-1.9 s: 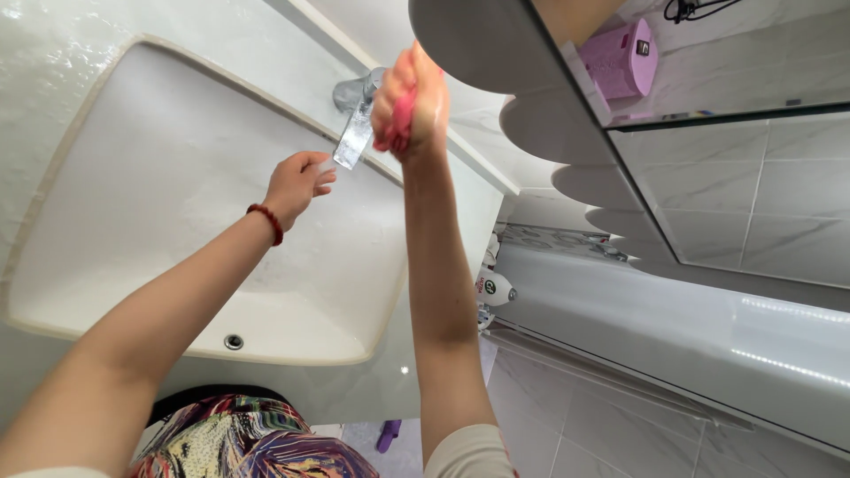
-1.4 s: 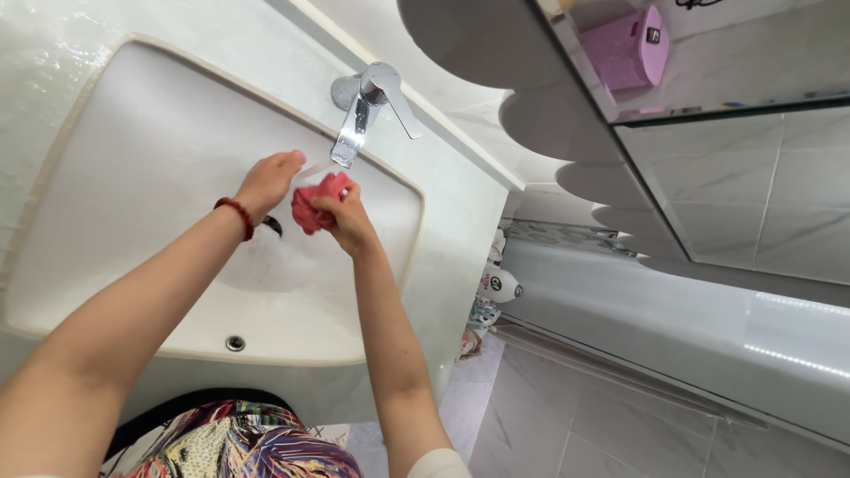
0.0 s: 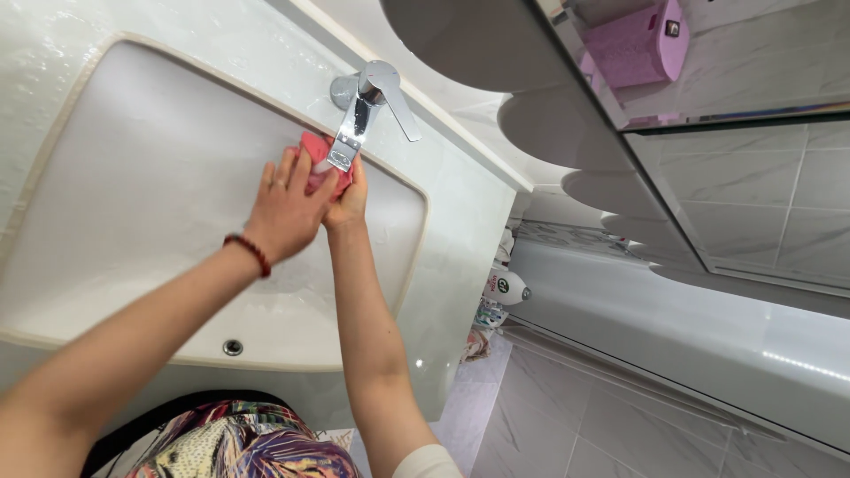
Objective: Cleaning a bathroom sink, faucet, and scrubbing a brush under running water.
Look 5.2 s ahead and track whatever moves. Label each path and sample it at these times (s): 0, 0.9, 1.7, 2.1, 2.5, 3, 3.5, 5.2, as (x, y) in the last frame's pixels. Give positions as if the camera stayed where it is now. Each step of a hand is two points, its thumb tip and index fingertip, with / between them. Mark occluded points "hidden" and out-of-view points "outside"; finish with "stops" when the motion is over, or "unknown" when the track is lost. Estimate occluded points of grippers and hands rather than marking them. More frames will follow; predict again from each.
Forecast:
red cleaning cloth: (327, 165) (408, 122) (309, 214) (304, 174) (309, 187) (293, 241) (294, 234) (323, 338)
left hand: (325, 203)/(330, 178) (256, 270)/(264, 262) (241, 266)/(247, 260) (248, 252)/(253, 244) (301, 195)/(278, 160) (318, 243)/(294, 247) (306, 233)/(294, 259) (66, 383)/(16, 378)
right hand: (356, 150)/(327, 135) (399, 82)/(392, 94) (304, 180)/(299, 187) (330, 160)/(306, 146) (325, 159)/(325, 179) (315, 217)/(303, 193) (319, 231)/(286, 227) (359, 334)/(335, 325)

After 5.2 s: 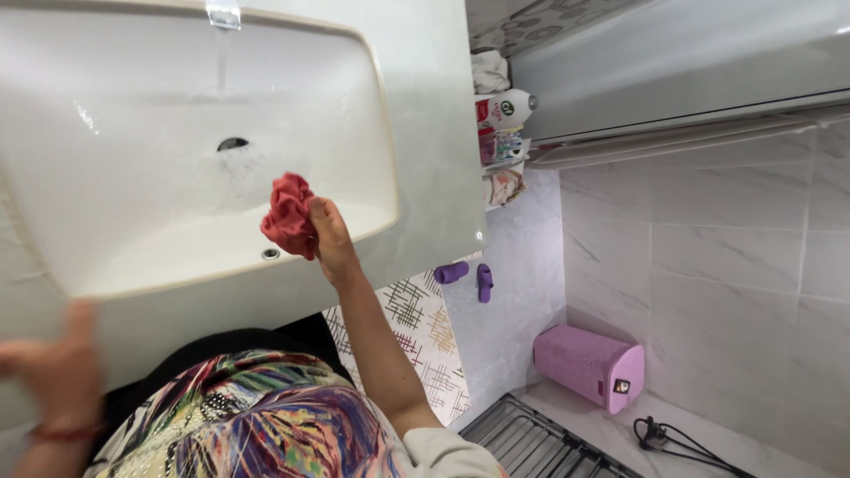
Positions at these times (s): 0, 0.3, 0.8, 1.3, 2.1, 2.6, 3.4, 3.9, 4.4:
red cleaning cloth: (290, 216) (304, 223) (422, 249) (414, 227) (393, 171) (392, 209) (397, 182) (407, 137) (397, 52)
left hand: (77, 322)/(39, 331) (317, 235)/(288, 165) (401, 253)/(384, 243) (397, 207)/(391, 178) (379, 226)/(393, 190) (383, 257)/(382, 251) (380, 224)/(388, 164) (390, 206)/(384, 153) (368, 175)/(352, 124)
right hand: (320, 199)/(299, 203) (334, 210)/(316, 204) (456, 240)/(470, 241) (463, 220)/(479, 221) (406, 153)/(446, 146) (437, 197)/(454, 188) (398, 166)/(435, 159) (421, 93)/(460, 97) outside

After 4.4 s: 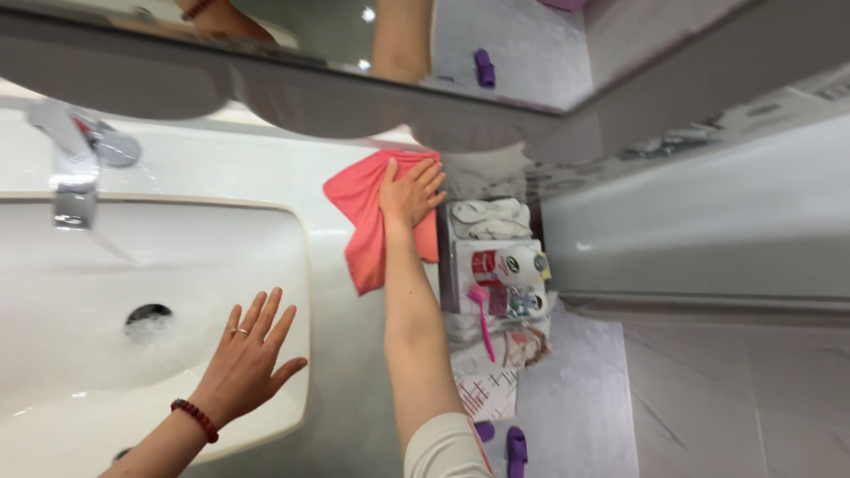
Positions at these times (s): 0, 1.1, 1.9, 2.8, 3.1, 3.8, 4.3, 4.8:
red cleaning cloth: (380, 212) (196, 212) (285, 346) outside outside outside outside outside
left hand: (304, 361)/(293, 305) (188, 413)/(167, 367) outside/(87, 452) outside outside outside outside outside
right hand: (392, 162)/(433, 160) (175, 219)/(157, 185) (300, 360)/(313, 360) outside/(67, 410) outside outside outside outside

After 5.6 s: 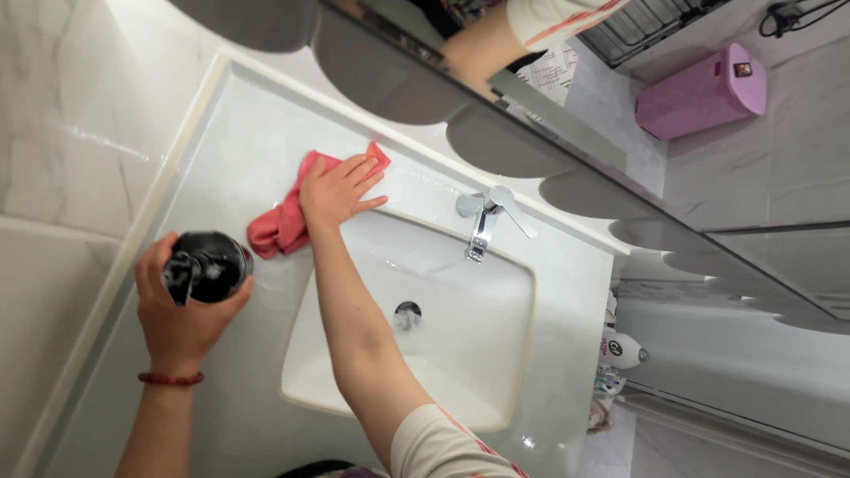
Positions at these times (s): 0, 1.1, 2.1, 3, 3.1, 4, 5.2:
red cleaning cloth: (308, 202) (423, 250) (433, 294) stops
black soap dispenser: (209, 268) (209, 303) (442, 290) (439, 281) (438, 280) (449, 285) (394, 275)
left hand: (247, 278)/(175, 237) (232, 311)/(170, 280) (443, 310)/(428, 261) (444, 268)/(438, 253) (450, 269)/(435, 246) (444, 253)/(444, 252) (401, 297)/(370, 253)
right hand: (320, 158)/(364, 151) (414, 212)/(435, 199) (455, 282)/(425, 278) (450, 268)/(427, 256) (445, 270)/(430, 264) (460, 277)/(436, 261) (442, 252)/(439, 261)

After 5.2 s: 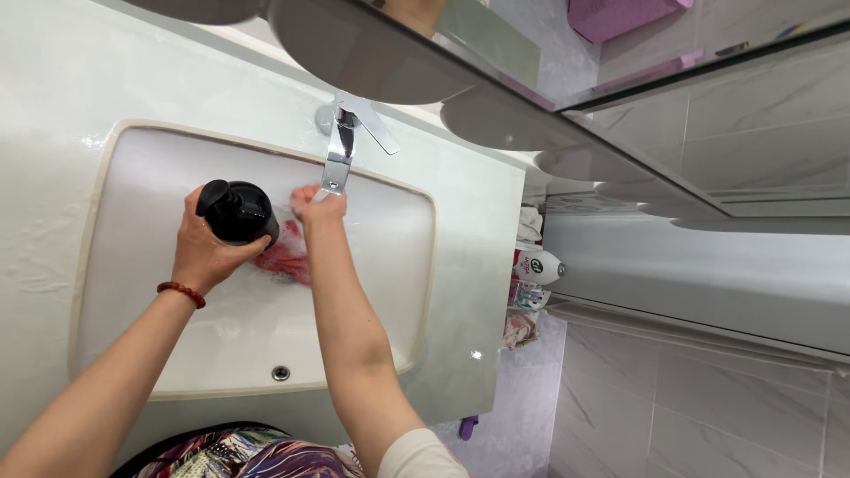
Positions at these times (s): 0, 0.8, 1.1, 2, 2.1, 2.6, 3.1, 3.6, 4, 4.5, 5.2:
black soap dispenser: (240, 214) (287, 210) (291, 219) (303, 228) (296, 237) (306, 215) (316, 221) (372, 264) (454, 279) (498, 284) (492, 285)
left hand: (268, 240)/(214, 188) (304, 242)/(284, 183) (301, 248)/(285, 188) (327, 214)/(310, 204) (326, 227)/(318, 205) (315, 251)/(304, 179) (326, 255)/(310, 200) (388, 302)/(379, 241) (467, 316)/(473, 262) (509, 315)/(517, 266) (361, 321)/(357, 299)
right hand: (333, 181)/(330, 192) (298, 209)/(295, 188) (305, 196)/(292, 188) (332, 206)/(291, 200) (327, 210)/(291, 200) (330, 199)/(314, 192) (351, 211)/(320, 209) (383, 271)/(370, 268) (374, 349)/(376, 331) (377, 351)/(382, 333) (359, 300)/(357, 286)

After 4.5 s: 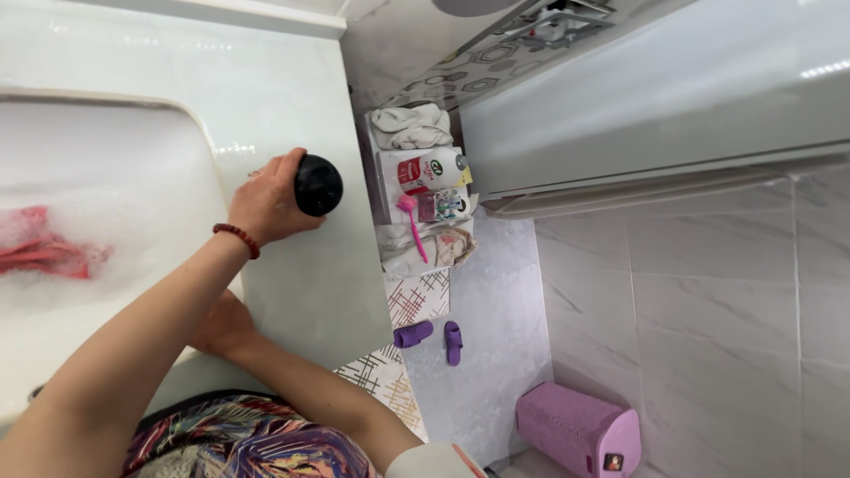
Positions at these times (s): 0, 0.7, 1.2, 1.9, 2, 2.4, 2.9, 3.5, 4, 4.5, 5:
red cleaning cloth: (37, 250) (37, 250) (14, 202) (41, 194) (49, 188) (40, 196) (43, 159) (52, 151) (75, 187) outside (31, 155)
left hand: (319, 217)/(302, 151) (91, 282)/(70, 257) outside outside outside/(1, 151) outside outside outside outside outside outside
right hand: (169, 312)/(177, 290) (123, 260)/(114, 243) (8, 159)/(21, 152) (8, 134)/(9, 109) (22, 132)/(30, 117) (18, 172)/(37, 180) outside (25, 106)/outside (46, 159)/(61, 179) outside outside

